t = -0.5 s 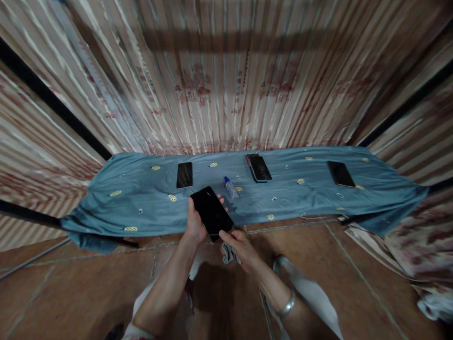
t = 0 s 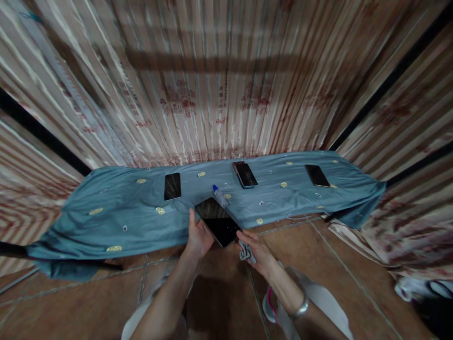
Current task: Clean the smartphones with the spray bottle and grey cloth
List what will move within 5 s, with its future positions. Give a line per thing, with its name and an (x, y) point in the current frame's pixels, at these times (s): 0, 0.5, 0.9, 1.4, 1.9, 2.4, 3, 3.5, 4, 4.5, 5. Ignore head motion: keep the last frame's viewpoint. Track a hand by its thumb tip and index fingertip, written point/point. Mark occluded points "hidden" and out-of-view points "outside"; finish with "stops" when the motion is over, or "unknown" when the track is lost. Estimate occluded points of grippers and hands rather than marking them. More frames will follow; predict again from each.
black smartphone: (219, 222) (250, 189) (249, 185) (248, 179) (247, 176) stops
grey cloth: (246, 252) (262, 217) (259, 208) (259, 198) (259, 194) (258, 191) (234, 209) (210, 221) (204, 224) (196, 225) (184, 220)
clear spray bottle with blue top: (220, 196) (220, 196) (220, 196) (220, 196) (220, 196) (220, 196) (220, 196) (220, 196) (220, 196) (221, 191) (220, 222)
left hand: (195, 208)/(214, 203) (196, 210)/(208, 210) (193, 211)/(206, 210) (195, 211)/(207, 210) (193, 212)/(205, 210) (192, 212)/(205, 210) (207, 217)/(212, 215) (210, 221)/(209, 219) (197, 217)/(197, 219) (195, 221)/(193, 218) (186, 221)/(183, 215)
right hand: (236, 232)/(241, 238) (257, 198)/(261, 206) (255, 192)/(258, 198) (256, 185)/(257, 190) unknown

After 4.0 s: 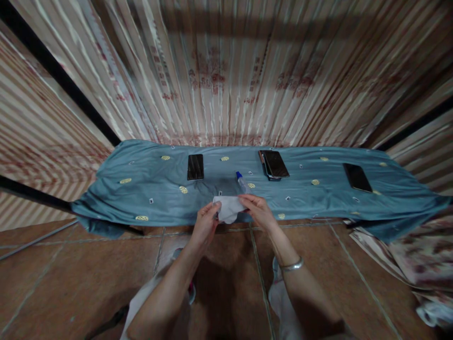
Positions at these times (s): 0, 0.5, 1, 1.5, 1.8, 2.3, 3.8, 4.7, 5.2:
grey cloth: (229, 209) (222, 209) (211, 201) (222, 204) (224, 205) (223, 207) (227, 209) (241, 212) (251, 211)
clear spray bottle with blue top: (242, 183) (245, 178) (247, 210) (239, 211) (240, 212) (238, 211) (240, 184) (245, 187) (245, 187)
left hand: (224, 201)/(223, 202) (223, 205)/(219, 201) (214, 203)/(210, 196) (228, 212)/(226, 199) (230, 215)/(229, 203) (229, 215)/(228, 202) (224, 206)/(222, 201) (206, 180)/(198, 169) (202, 175)/(192, 163)
right hand: (239, 197)/(236, 197) (235, 182)/(239, 177) (242, 202)/(232, 184) (234, 215)/(227, 196) (234, 215)/(228, 200) (233, 214)/(228, 200) (237, 188)/(236, 176) (249, 208)/(244, 208) (262, 208)/(256, 207)

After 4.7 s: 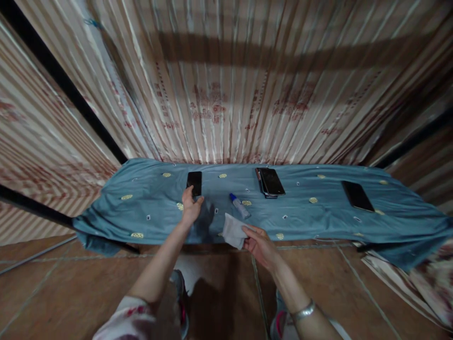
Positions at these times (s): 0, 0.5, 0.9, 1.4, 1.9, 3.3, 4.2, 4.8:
grey cloth: (235, 231) (244, 231) (242, 229) (242, 219) (214, 227) (216, 222) (236, 207) (235, 213)
smartphone with pearly white back: (194, 183) (195, 181) (191, 184) (214, 219) (220, 220) (222, 219) (226, 237) (226, 239)
left hand: (204, 197)/(197, 186) (201, 192)/(193, 180) (192, 188)/(188, 180) (203, 226)/(212, 211) (201, 223)/(220, 224) (205, 229)/(218, 225) (226, 238)/(229, 229) (226, 239)/(228, 229)
right hand: (243, 228)/(239, 227) (255, 228)/(249, 227) (252, 225)/(245, 224) (248, 219)/(239, 215) (202, 274)/(207, 237) (207, 261)/(211, 229) (229, 232)/(233, 208) (232, 228)/(239, 206)

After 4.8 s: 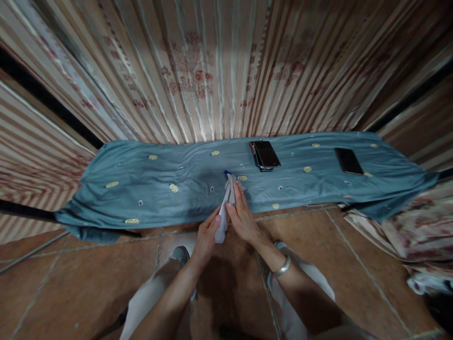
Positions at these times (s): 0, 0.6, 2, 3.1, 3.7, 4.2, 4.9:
grey cloth: (230, 189) (233, 186) (235, 180) (210, 206) (213, 206) (233, 189) (242, 196)
smartphone with pearly white back: (223, 214) (221, 209) (226, 212) (214, 197) (206, 193) (222, 203) (236, 246)
left hand: (222, 215)/(224, 206) (214, 210)/(221, 202) (222, 211)/(228, 204) (195, 200)/(218, 203) (194, 197)/(213, 193) (217, 204)/(223, 196) (231, 246)/(235, 224)
right hand: (228, 203)/(233, 181) (227, 203)/(232, 184) (231, 201)/(232, 182) (204, 243)/(203, 214) (209, 239)/(207, 214) (221, 212)/(221, 190) (248, 217)/(239, 194)

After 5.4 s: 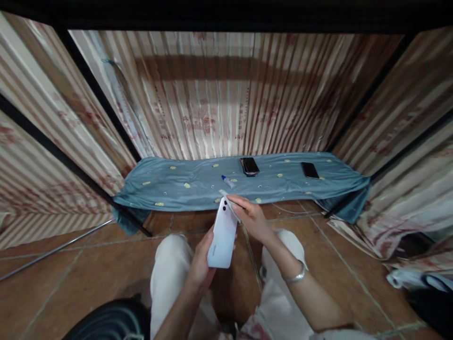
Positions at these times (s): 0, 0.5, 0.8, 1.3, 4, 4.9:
grey cloth: (229, 200) (240, 218) (239, 210) (229, 232) hidden (229, 242)
smartphone with pearly white back: (222, 234) (221, 250) (226, 242) (218, 235) (202, 248) (221, 258)
left hand: (213, 229)/(222, 222) (208, 248)/(221, 235) (215, 242)/(221, 229) (205, 241)/(207, 225) (210, 251)/(211, 225) (214, 255)/(228, 244)
right hand: (234, 204)/(225, 197) (236, 211)/(231, 208) (241, 207)/(234, 210) (229, 222)/(223, 230) unknown

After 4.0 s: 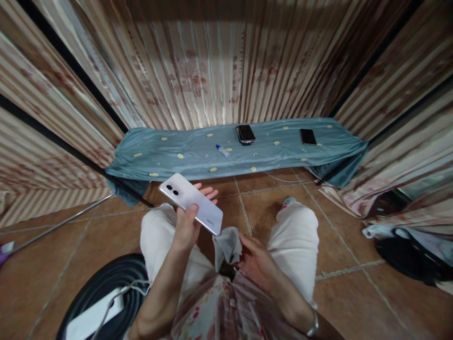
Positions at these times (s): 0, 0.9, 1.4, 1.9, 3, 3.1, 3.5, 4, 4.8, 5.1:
grey cloth: hidden (219, 199) (215, 194) (213, 204) (232, 220) (235, 220) (240, 222) (242, 216) (234, 215) (231, 217)
smartphone with pearly white back: (191, 203) (213, 214) (223, 241) (224, 245) hidden hidden (219, 264) (220, 256) (220, 241) (220, 237)
left hand: (198, 203)/(201, 185) (205, 212)/(220, 204) (214, 220)/(227, 220) (216, 225)/(234, 238) unknown

